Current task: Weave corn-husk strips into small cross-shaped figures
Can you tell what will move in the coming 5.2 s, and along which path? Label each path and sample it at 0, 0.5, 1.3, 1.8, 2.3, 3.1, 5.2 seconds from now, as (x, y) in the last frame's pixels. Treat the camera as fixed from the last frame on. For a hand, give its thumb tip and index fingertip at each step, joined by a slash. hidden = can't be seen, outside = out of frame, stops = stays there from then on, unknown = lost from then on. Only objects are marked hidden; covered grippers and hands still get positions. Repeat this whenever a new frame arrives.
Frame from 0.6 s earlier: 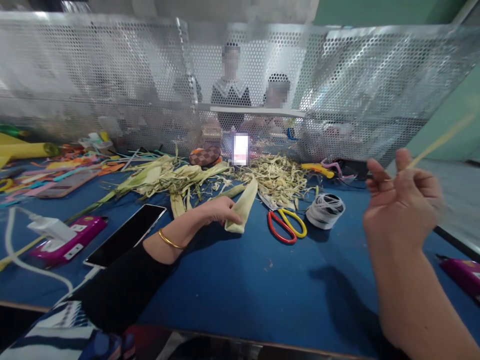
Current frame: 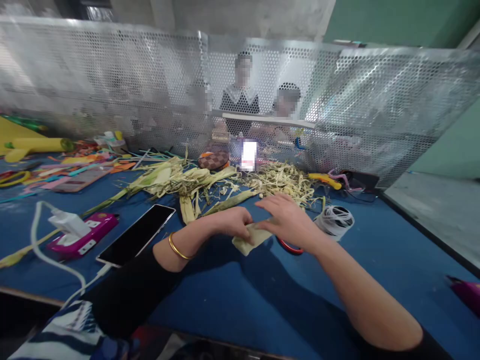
pale corn husk leaf: (253, 238) (262, 217) (258, 243) (237, 202) (236, 200) (247, 205) (232, 185)
red and yellow scissors: (291, 247) (291, 247) (291, 247) (291, 247) (291, 247) (291, 247) (296, 226)
thin corn husk sliver: hidden hidden hidden (283, 261) (308, 179) hidden hidden
left hand: (254, 244)/(249, 241) (261, 201)/(259, 202) (267, 209)/(264, 209) (234, 183)/(230, 184) (231, 181)/(229, 184) (240, 186)/(236, 191) (224, 182)/(217, 184)
right hand: (263, 216)/(260, 207) (265, 214)/(272, 222) (275, 206)/(279, 211) (306, 265)/(314, 270) (303, 177)/(308, 179) (265, 226)/(272, 237) (282, 223)/(281, 220)

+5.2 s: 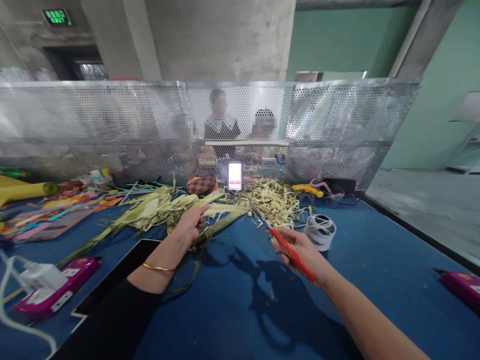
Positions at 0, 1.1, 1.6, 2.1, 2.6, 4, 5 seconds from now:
pale corn husk leaf: (219, 208) (218, 212) (216, 206) (214, 200) (230, 210) (264, 254) (250, 228)
red and yellow scissors: (281, 241) (286, 249) (285, 249) (256, 255) (276, 248) (287, 258) (279, 256)
right hand: (266, 241)/(268, 237) (273, 252)/(273, 250) (276, 242)/(277, 243) (246, 256)/(249, 255) (276, 248)/(275, 246) (270, 221)/(274, 227) (296, 267)/(282, 250)

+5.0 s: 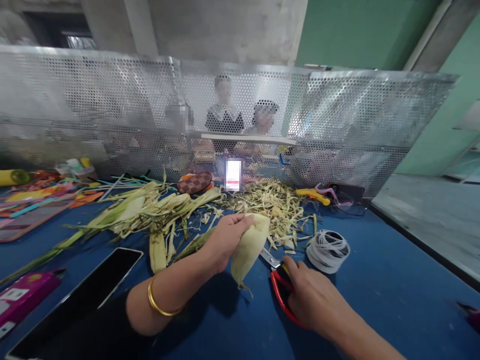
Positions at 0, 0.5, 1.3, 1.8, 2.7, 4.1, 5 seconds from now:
pale corn husk leaf: (249, 248) (247, 236) (246, 242) (243, 242) (243, 250) (264, 269) (261, 260)
red and yellow scissors: (280, 277) (301, 251) (304, 271) (299, 272) (298, 271) (290, 297) (290, 297)
left hand: (258, 218)/(263, 226) (259, 220)/(258, 225) (262, 228)/(260, 233) (260, 231)/(259, 234) (262, 236)/(259, 241) (270, 237)/(270, 244) (272, 229)/(270, 234)
right hand: (301, 294)/(284, 268) (297, 272)/(290, 239) (289, 279)/(283, 251) (286, 281)/(277, 259) (282, 268)/(282, 258) (273, 237)/(275, 242) (270, 235)/(275, 244)

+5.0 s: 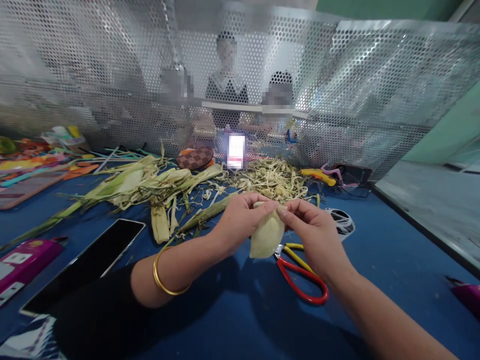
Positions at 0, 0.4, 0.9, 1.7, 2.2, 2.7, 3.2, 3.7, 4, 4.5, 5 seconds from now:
pale corn husk leaf: (266, 234) (264, 237) (266, 231) (253, 221) (235, 211) (249, 222) (269, 238) (274, 242) (273, 245) (270, 244) (265, 241)
bunch of corn husk strips: hidden hidden (283, 207) (282, 227) (238, 300) (275, 225) (304, 207) (301, 207) (305, 207) (303, 207) (306, 214)
left hand: (280, 204)/(277, 210) (279, 204)/(271, 218) (278, 206)/(278, 211) (266, 194)/(261, 206) (240, 181)/(239, 187) unknown
right hand: (278, 209)/(281, 219) (282, 213)/(284, 220) (277, 213)/(284, 223) (277, 230)/(273, 234) outside (274, 225)/(273, 226) (280, 207)/(281, 209) (281, 210)/(282, 216) (280, 212)/(282, 217) (278, 212)/(282, 217) (280, 213)/(284, 220)

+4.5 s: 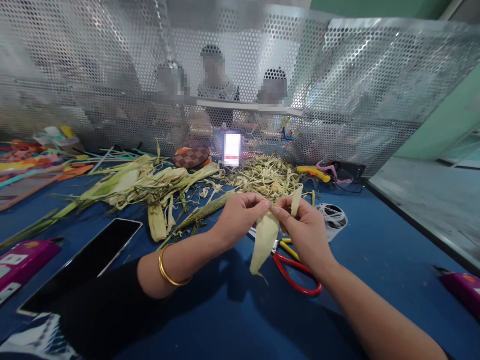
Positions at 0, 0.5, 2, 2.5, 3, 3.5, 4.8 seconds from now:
pale corn husk leaf: (265, 239) (260, 236) (220, 189) (267, 224) (267, 239) (268, 242) (259, 233)
bunch of corn husk strips: (296, 202) (299, 209) hidden (300, 211) (293, 211) (295, 211) (291, 215)
left hand: (272, 204)/(271, 214) (269, 201)/(266, 212) (214, 174)/(215, 178) (267, 200)/(269, 205) (269, 210)/(271, 219) (269, 211)/(271, 219) (267, 203)/(270, 213)

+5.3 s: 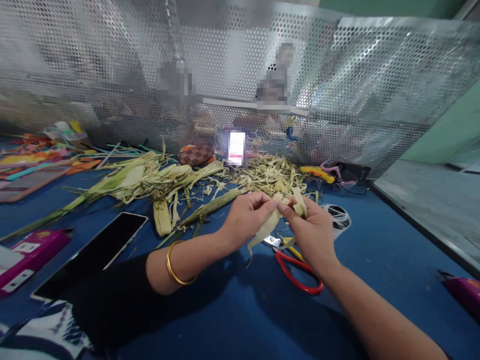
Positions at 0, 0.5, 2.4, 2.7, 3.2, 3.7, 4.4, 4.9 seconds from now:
pale corn husk leaf: (265, 226) (265, 223) (205, 179) (261, 200) (281, 258) (269, 274) (272, 253) (274, 236)
bunch of corn husk strips: (299, 205) (295, 208) (299, 326) (289, 219) (307, 227) (289, 267) (290, 260) (296, 285)
left hand: (279, 203)/(272, 215) (274, 199)/(271, 212) (211, 165)/(212, 171) (265, 191)/(267, 195) (289, 238)/(300, 240) (283, 258)/(285, 261) (277, 251)/(283, 263) (271, 232)/(269, 252)
right hand: (281, 206)/(285, 212) (277, 209)/(281, 210) (277, 343)/(283, 344) (277, 210)/(286, 219) (286, 226)/(295, 229) (268, 239)/(279, 242) (269, 240)/(278, 248) (270, 254)/(272, 253)

